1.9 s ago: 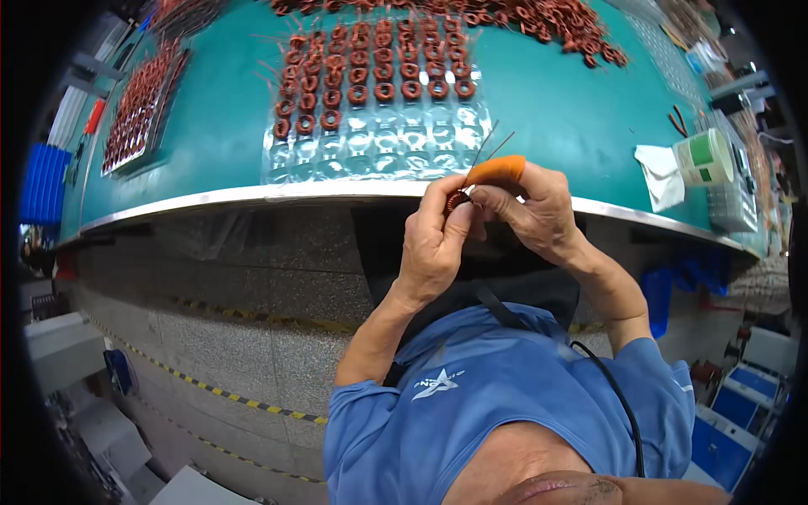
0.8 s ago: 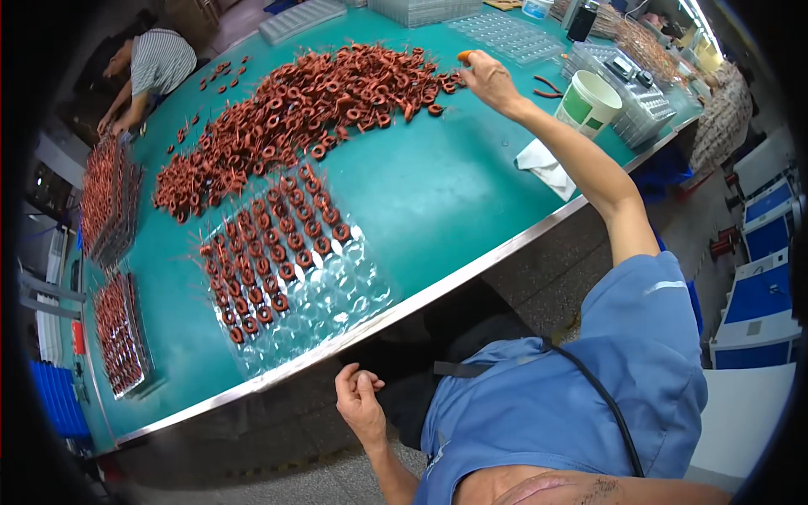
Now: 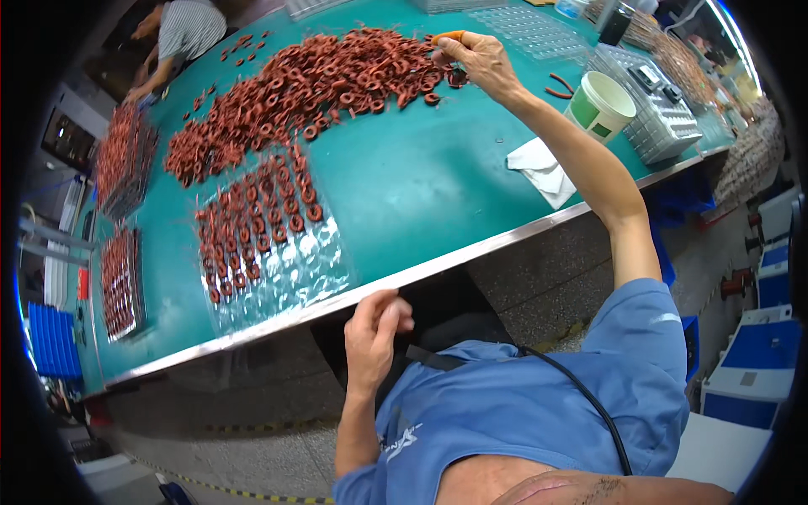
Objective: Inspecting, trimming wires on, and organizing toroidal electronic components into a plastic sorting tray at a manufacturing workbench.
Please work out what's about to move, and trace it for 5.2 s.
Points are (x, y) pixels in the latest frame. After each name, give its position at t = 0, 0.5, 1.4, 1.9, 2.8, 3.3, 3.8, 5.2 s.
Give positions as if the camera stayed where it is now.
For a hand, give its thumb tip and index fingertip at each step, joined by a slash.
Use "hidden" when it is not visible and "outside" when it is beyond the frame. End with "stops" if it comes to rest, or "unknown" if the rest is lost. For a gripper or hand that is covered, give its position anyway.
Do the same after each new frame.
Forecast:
copper-wound toroidal coil: (441, 57) (355, 239) (361, 271) (353, 278) (355, 273) (367, 285) (370, 293) (375, 300)
left hand: (394, 309)/(395, 295) (355, 241)/(362, 220) (341, 268)/(367, 256) (362, 267)/(368, 254) (366, 276)/(362, 254) (348, 283)/(382, 273) (379, 289)/(381, 278) (383, 293)/(380, 287)
right hand: (442, 41)/(435, 42) (356, 199)/(351, 175) (378, 217)/(372, 227) (373, 262)/(374, 255) (392, 219)/(391, 241) (394, 234)/(397, 238) (392, 248)/(389, 244) (393, 257)/(384, 258)

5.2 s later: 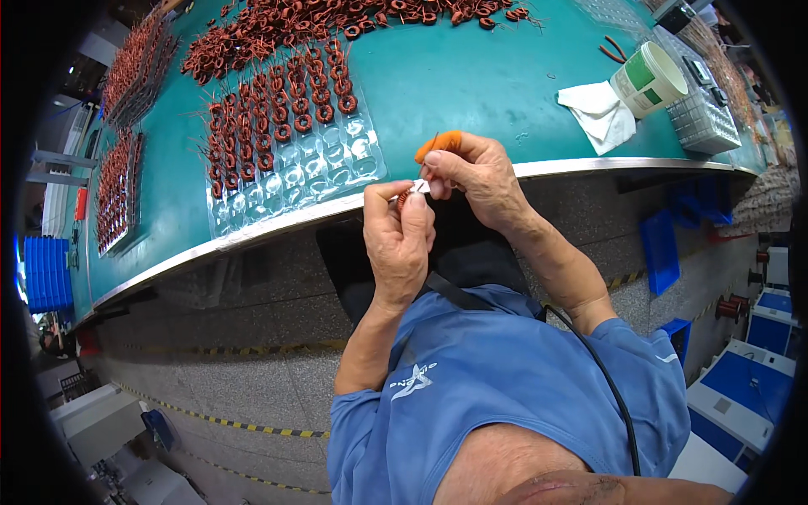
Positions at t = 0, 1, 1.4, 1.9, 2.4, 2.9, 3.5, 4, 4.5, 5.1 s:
copper-wound toroidal coil: (405, 201) (415, 213) (417, 205) (404, 197) (391, 189) (397, 191) (393, 196) (391, 199) (390, 205) (352, 199)
left hand: (417, 193)/(413, 188) (420, 233)/(419, 199) (427, 218)/(419, 191) (394, 204)/(399, 187) (400, 197)/(390, 174) (404, 191)/(408, 171) (401, 189)/(412, 179) (402, 190)/(413, 178) (406, 201)/(406, 185) (367, 204)/(355, 177)
right hand: (434, 156)/(421, 158) (427, 178)/(434, 189) (421, 169)/(432, 175) (417, 170)/(415, 178) (413, 161)/(413, 171) (415, 172)/(411, 166) (422, 180)/(424, 163) (417, 184)/(419, 161) (407, 186)/(411, 172) (364, 171)/(361, 157)

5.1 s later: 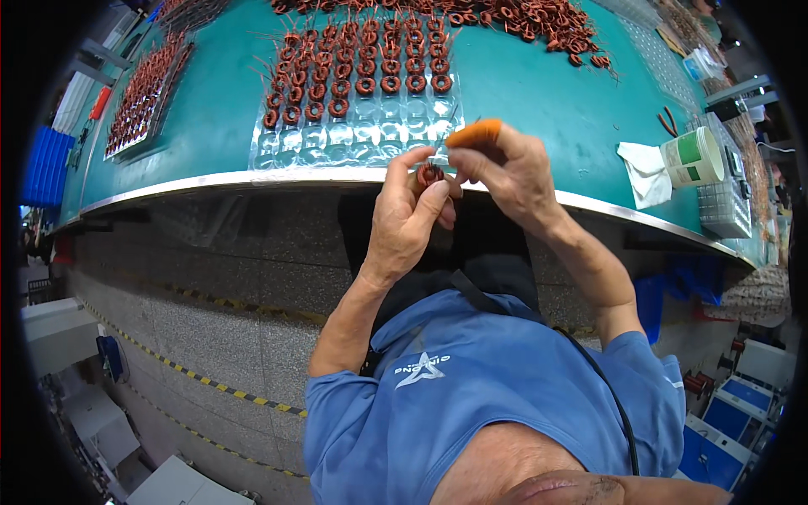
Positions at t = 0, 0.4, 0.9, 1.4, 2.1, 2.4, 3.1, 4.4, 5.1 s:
copper-wound toroidal coil: (431, 174) (371, 103) (364, 105) stops
copper-wound toroidal coil: hidden hidden (579, 59) (569, 65) (498, 176) (487, 163) (454, 157) (462, 178) (461, 192)
left hand: (441, 184)/(431, 154) (431, 214)/(423, 185) (420, 234)/(424, 221) (455, 239)/(457, 225) (495, 161)/(510, 164) (477, 150)/(494, 154) (473, 164)/(469, 132) (473, 183)/(478, 166) (479, 193)/(475, 180)
right hand: (455, 151)/(452, 137) (372, 81)/(369, 64) (588, 72)/(595, 55) (580, 68)/(579, 65) (509, 167)/(507, 150) (509, 178)/(515, 163) (506, 157)/(503, 132) (506, 160)/(500, 145) (489, 174)/(489, 177)

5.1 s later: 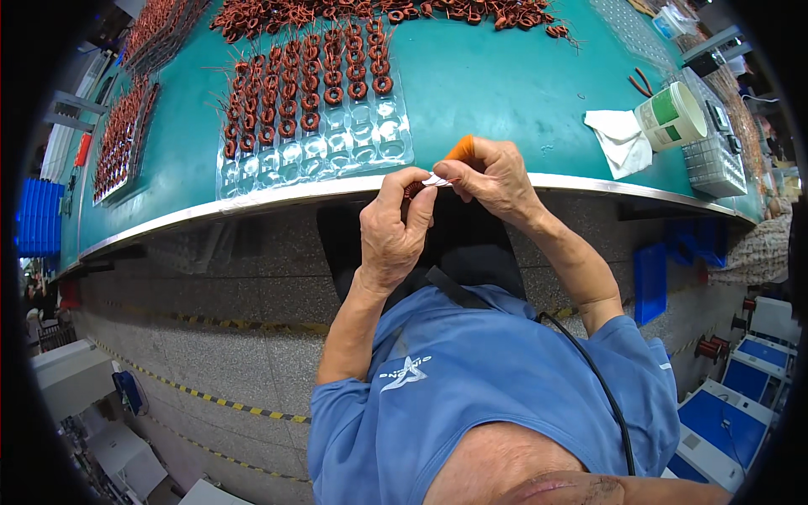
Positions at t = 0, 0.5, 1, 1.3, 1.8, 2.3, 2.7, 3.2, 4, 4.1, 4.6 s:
copper-wound toroidal coil: (415, 191) (401, 181) (427, 188) (432, 200) (437, 186) (442, 172) (439, 174) (428, 172) (407, 190) (403, 194) (392, 192)
left hand: (431, 189)/(426, 176) (412, 180)/(415, 165) (433, 201)/(431, 169) (436, 219)/(442, 184) (434, 195)/(439, 181) (454, 184)/(439, 160) (446, 178)/(441, 159) (435, 165)/(452, 161) (420, 186)/(422, 176) (416, 189)/(417, 178) (405, 190)/(407, 175)
right hand: (440, 168)/(444, 171) (460, 154)/(449, 158) (451, 164)/(446, 178) (446, 170)/(451, 183) (451, 161)/(458, 175) (466, 152)/(467, 161) (458, 156)/(453, 153) (479, 145)/(469, 147) (432, 172)/(432, 168) (427, 175)/(429, 166) (414, 174)/(412, 152)

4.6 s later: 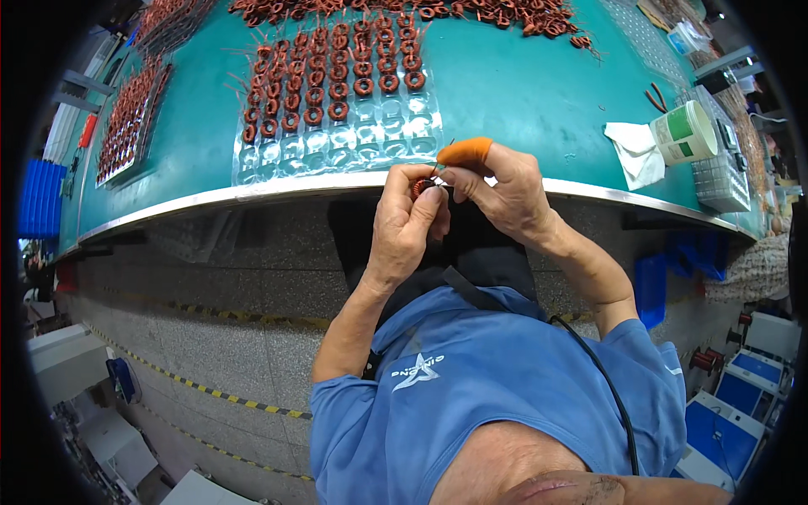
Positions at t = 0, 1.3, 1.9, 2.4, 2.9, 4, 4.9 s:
copper-wound toroidal coil: (423, 189) (364, 107) stops
copper-wound toroidal coil: (581, 42) (578, 43) (526, 72) (492, 156) (449, 151) (445, 183) (454, 205)
left hand: (434, 188)/(435, 174) (394, 212)/(397, 207) (461, 148)/(453, 124) (474, 137)/(498, 137) (429, 136)/(452, 139) (454, 183)/(454, 164) (450, 204)/(474, 202)
right hand: (447, 173)/(446, 151) (576, 48)/(582, 42) (548, 71)/(534, 75) (496, 120)/(487, 113) (480, 110)/(471, 122) (480, 154)/(466, 161) (499, 170)/(487, 163)

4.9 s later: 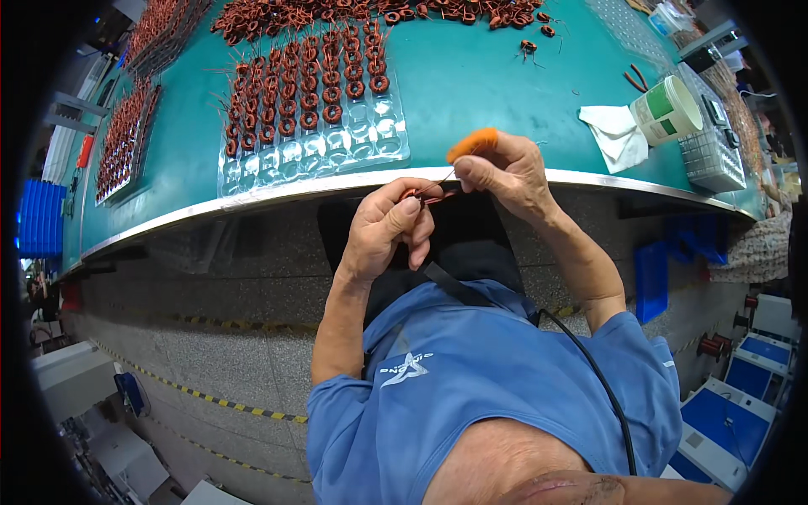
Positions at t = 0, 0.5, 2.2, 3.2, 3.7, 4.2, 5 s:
copper-wound toroidal coil: (412, 198) (425, 201) (431, 197) (434, 184) (429, 189) (353, 98) (359, 106)
left hand: (412, 199)/(440, 195) (439, 200)/(445, 185) (441, 207)/(440, 178) (430, 186)/(437, 173) (431, 188)/(434, 179) (401, 206)/(379, 173) (416, 211)/(417, 191)
right hand: (460, 161)/(450, 156) (461, 172)/(462, 162) (459, 171)/(457, 185) (464, 172)/(459, 170) (448, 169)/(447, 162) (356, 81)/(355, 72) (521, 61)/(517, 48)

